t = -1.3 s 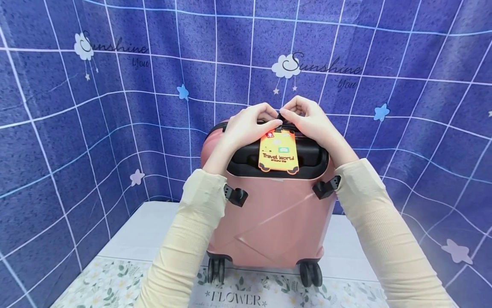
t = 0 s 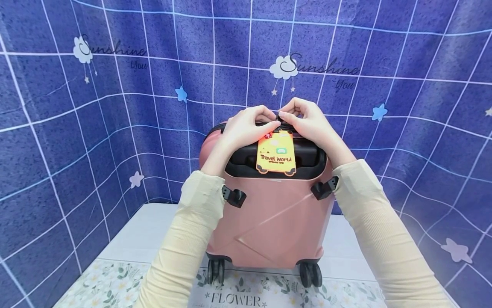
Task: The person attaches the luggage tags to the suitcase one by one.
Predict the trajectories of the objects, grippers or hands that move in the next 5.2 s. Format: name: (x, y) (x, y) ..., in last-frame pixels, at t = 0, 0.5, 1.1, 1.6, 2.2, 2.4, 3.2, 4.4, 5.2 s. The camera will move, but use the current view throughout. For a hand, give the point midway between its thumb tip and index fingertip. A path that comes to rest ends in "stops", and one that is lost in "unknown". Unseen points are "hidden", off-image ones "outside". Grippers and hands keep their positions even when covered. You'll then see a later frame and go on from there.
left hand: (272, 122) (273, 122) (273, 122) (273, 122) (272, 123) (273, 123) (267, 127) (260, 164) (260, 163)

